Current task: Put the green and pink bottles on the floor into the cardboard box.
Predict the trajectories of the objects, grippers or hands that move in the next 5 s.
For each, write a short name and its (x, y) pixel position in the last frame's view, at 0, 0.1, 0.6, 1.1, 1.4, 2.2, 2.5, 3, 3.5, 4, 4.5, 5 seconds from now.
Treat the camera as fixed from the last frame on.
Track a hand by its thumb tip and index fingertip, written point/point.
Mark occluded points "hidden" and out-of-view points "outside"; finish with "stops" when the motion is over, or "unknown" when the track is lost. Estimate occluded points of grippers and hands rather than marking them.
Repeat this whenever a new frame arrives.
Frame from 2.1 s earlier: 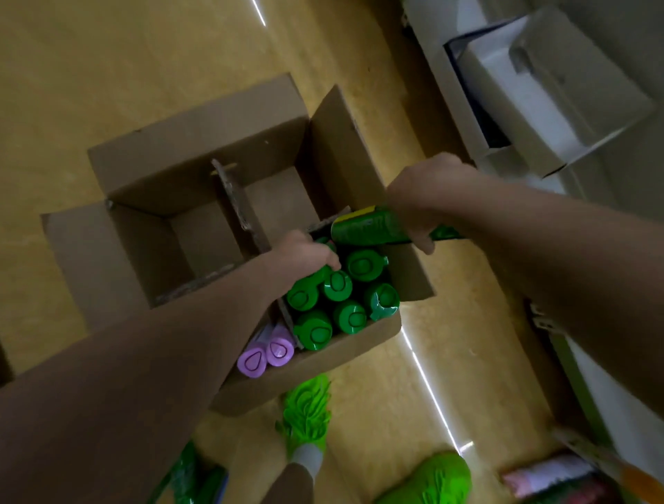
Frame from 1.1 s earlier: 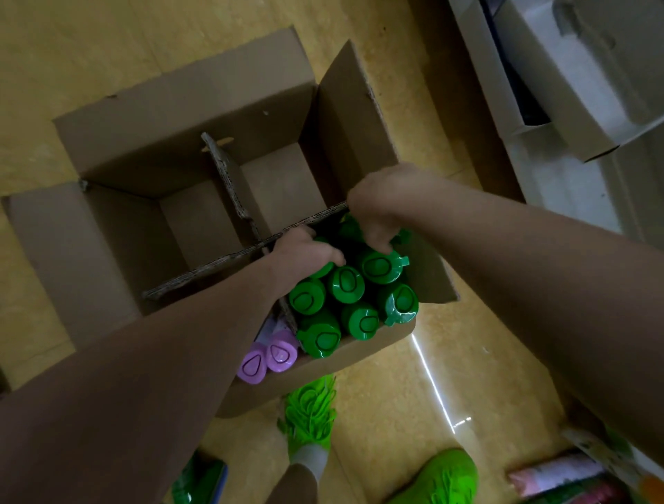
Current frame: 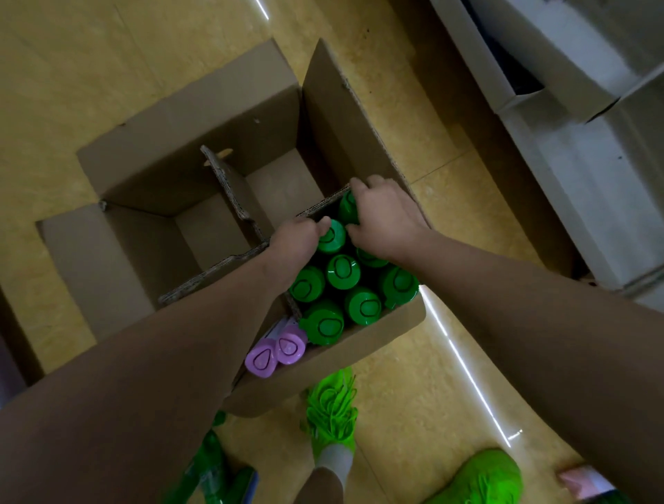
white spray can with orange cap: outside outside outside outside outside outside outside outside (655, 450) (660, 392) outside (96, 268)
white spray can with pink cap: (586, 482) (586, 482) (586, 482) (586, 482) (586, 482) (586, 482) (586, 482) (617, 469) (625, 482) (644, 407) outside (279, 225)
left hand: (327, 219)/(324, 233) (329, 219)/(324, 227) (330, 214)/(317, 217) (443, 235)/(417, 200) (571, 317)/(560, 270) (650, 494)/(646, 444) outside outside (653, 477)/(648, 451) (663, 424)/(638, 386) outside/(631, 196) (190, 274)/(135, 259)
right hand: (354, 226)/(355, 187) (354, 225)/(356, 192) (358, 225)/(361, 174) (487, 270)/(515, 223) (586, 339)/(626, 302) (600, 503)/outside (591, 477)/(603, 494) (580, 470)/(589, 482) (605, 492)/(602, 495) (621, 431)/(618, 435) (640, 300)/(650, 297) (318, 283)/(345, 237)

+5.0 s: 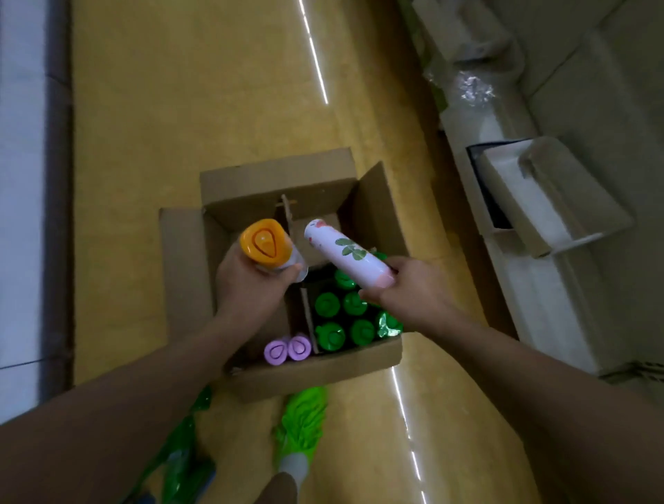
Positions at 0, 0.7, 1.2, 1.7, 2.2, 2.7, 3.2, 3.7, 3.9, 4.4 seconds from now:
white spray can with orange cap: (272, 247) (247, 345) (255, 355) stops
white spray can with pink cap: (351, 256) hidden hidden hidden hidden (293, 321) stops
left hand: (299, 265)/(278, 250) (260, 362)/(250, 336) (264, 378)/(258, 343) (257, 375)/(261, 340) (318, 329)/(319, 298) (477, 441)/(486, 399) outside outside outside outside
right hand: (359, 290)/(376, 273) (283, 320)/(284, 316) (283, 319)/(293, 313) (285, 331)/(291, 315) (344, 341)/(351, 319) (492, 466)/(510, 456) outside outside outside outside

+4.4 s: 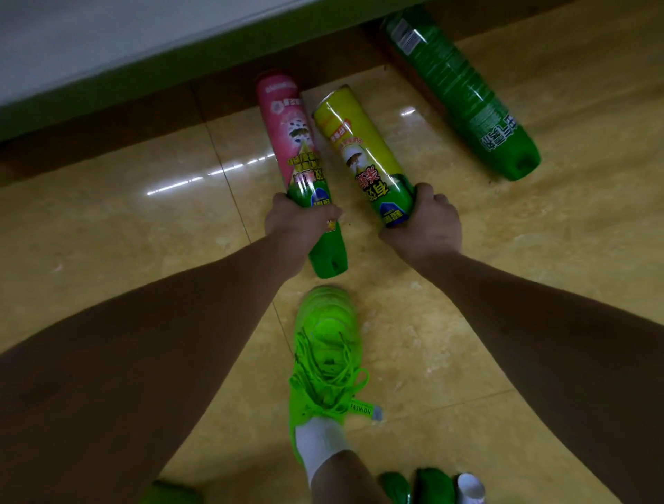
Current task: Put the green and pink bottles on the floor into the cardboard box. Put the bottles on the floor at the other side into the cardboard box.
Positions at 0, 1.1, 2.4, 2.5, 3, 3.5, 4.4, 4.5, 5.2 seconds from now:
pink and green spray can: (302, 175) outside outside outside outside outside outside stops
yellow and green spray can: (366, 161) outside outside outside outside hidden hidden hidden hidden
left hand: (343, 207)/(306, 200) outside outside outside outside outside outside outside outside
right hand: (383, 231)/(414, 199) outside outside outside outside outside outside outside outside

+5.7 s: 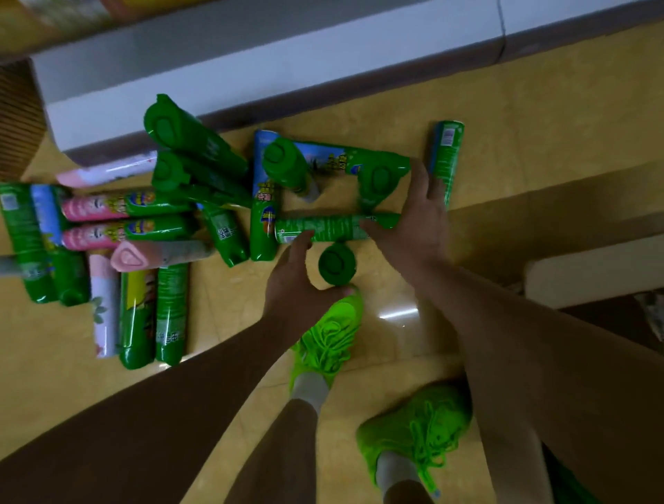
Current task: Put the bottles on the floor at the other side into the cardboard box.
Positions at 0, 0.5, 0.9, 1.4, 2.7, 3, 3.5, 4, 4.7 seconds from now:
green and blue spray can: (337, 264) (348, 258) (546, 246) hidden outside outside outside outside outside
green spray can: (378, 183) (394, 182) (645, 160) outside outside outside outside outside outside
left hand: (353, 292)/(312, 236) (354, 282)/(351, 236) (568, 279)/(537, 205) unknown
right hand: (361, 222)/(413, 161) (386, 198)/(411, 161) (639, 174)/outside unknown

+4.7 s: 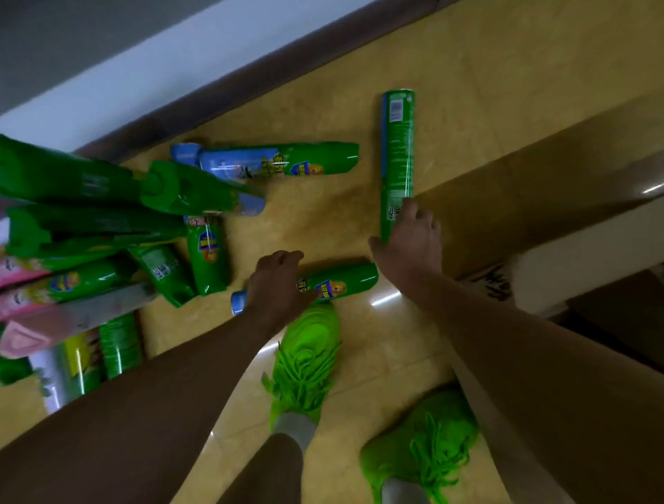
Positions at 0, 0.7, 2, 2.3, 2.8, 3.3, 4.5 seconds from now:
green and blue spray can: (309, 287) (314, 279) hidden outside outside outside outside
green and blue spray can: (397, 161) (405, 155) hidden outside outside outside outside
left hand: (318, 293)/(299, 253) (335, 291)/(337, 264) unknown
right hand: (371, 237)/(405, 203) (378, 209)/(405, 207) unknown

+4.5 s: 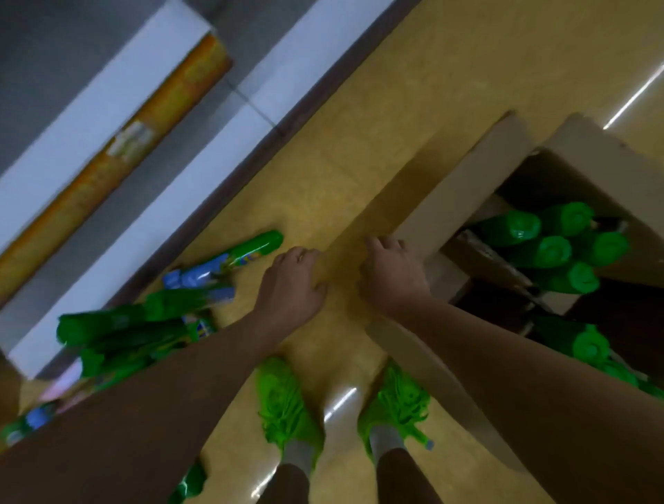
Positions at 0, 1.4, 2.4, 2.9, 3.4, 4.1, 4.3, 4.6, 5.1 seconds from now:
green spray can: hidden (104, 357) (150, 201) outside outside (555, 188) (556, 194) (558, 190) (552, 187)
green and blue spray can: (187, 301) (171, 313) (253, 209) outside outside (601, 200) (605, 202) (623, 204) (659, 208)
left hand: (327, 283)/(316, 251) (121, 355)/(90, 359) (198, 231)/(136, 161) outside outside (544, 218)/(550, 178) (547, 222)/(551, 184) (556, 188)/(556, 184) (547, 155)/(537, 143)
right hand: (358, 276)/(366, 238) (171, 322)/(156, 304) (265, 218)/(255, 160) outside outside (612, 211)/(617, 207) (618, 218)/(622, 211) (600, 191)/(618, 204) (555, 199)/(582, 174)

